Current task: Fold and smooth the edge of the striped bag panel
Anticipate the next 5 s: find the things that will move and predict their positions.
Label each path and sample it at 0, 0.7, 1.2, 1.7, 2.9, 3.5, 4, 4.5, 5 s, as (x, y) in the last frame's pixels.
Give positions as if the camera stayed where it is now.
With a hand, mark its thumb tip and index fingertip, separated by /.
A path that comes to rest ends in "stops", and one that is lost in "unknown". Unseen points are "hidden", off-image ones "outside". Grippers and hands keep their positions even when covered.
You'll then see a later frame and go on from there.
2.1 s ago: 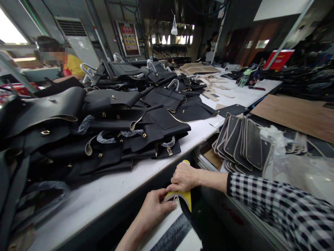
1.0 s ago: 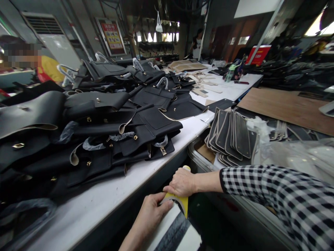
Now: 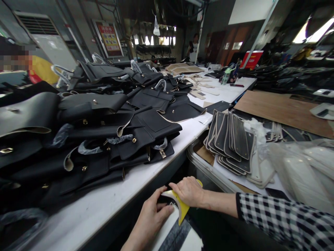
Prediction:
yellow scraper tool: (183, 200) (184, 201) (185, 210) (186, 196) outside outside outside outside outside
black bag with white striped panel: (176, 235) (173, 244) outside (162, 250) hidden hidden outside outside outside
left hand: (172, 207)/(168, 190) (172, 207)/(170, 211) (171, 208)/(166, 224) (168, 206)/(171, 210) unknown
right hand: (171, 184)/(179, 192) (170, 194)/(176, 194) (167, 203)/(176, 203) (173, 183)/(184, 193) outside outside outside outside outside

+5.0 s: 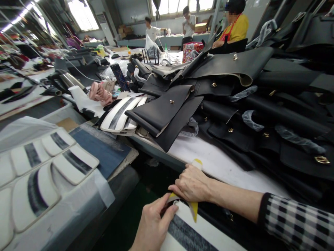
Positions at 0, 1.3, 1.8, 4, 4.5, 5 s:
yellow scraper tool: (191, 194) (197, 195) (210, 207) outside outside outside
black bag with white striped panel: (197, 236) (178, 224) (202, 246) outside stops
left hand: (176, 205)/(177, 197) (174, 194)/(184, 194) (177, 199)/(184, 192) unknown
right hand: (170, 187)/(184, 190) (182, 198)/(181, 199) (197, 185)/(206, 203) outside outside outside/(140, 250)

